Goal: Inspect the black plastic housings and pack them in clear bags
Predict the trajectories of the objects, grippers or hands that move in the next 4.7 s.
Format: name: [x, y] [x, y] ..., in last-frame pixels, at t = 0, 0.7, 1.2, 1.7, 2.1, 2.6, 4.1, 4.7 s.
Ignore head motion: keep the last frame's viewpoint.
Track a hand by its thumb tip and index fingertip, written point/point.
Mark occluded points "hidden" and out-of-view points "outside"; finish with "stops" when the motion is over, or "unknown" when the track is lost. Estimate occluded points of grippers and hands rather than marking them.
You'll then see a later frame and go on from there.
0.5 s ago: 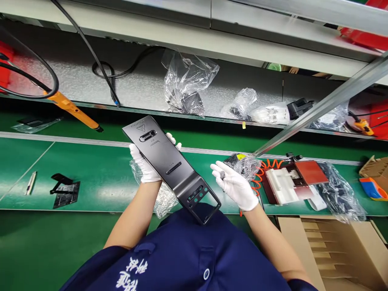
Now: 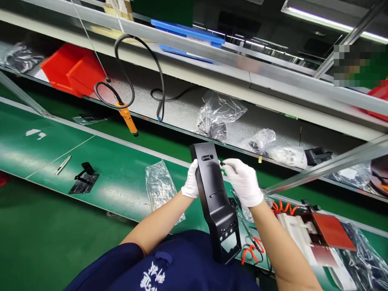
black plastic housing: [215, 202] [212, 200] [212, 203] [205, 207] [205, 205] [206, 205] outside outside
small black slider button: [222, 164] [205, 159] [205, 158] [198, 168] [198, 165] [198, 170] hidden hidden
left hand: [198, 158]/[213, 160] [193, 160]/[204, 159] [194, 161]/[206, 160] [193, 173]/[202, 170] [184, 173]/[199, 169] [188, 176]/[199, 173] [257, 240]/[249, 232] [267, 262]/[253, 249]
right hand: [224, 166]/[222, 163] [209, 168]/[202, 158] [207, 157]/[207, 152] [195, 159]/[198, 157] [201, 158]/[199, 151] [201, 160]/[198, 156] outside outside

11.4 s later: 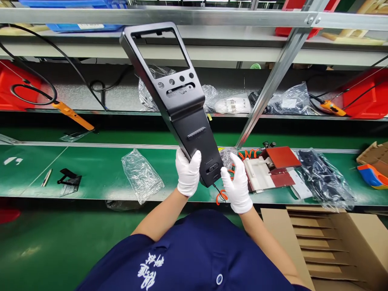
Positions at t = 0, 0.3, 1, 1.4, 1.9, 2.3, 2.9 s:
black plastic housing: [181, 109] [175, 108] [180, 112] [179, 120] [171, 110] [168, 110] [192, 134]
small black slider button: hidden hidden hidden [210, 171] [207, 171] [205, 171] [202, 172]
left hand: [199, 150]/[193, 144] [200, 150]/[191, 140] [201, 153]/[196, 148] [189, 147]/[189, 143] [192, 151]/[189, 148] [186, 146]/[185, 147] [184, 142]/[192, 144]
right hand: [223, 171]/[229, 156] [203, 173]/[215, 162] [218, 164]/[218, 156] [237, 166]/[229, 155] [203, 177]/[214, 166] [209, 174]/[214, 167] [221, 178]/[216, 179]

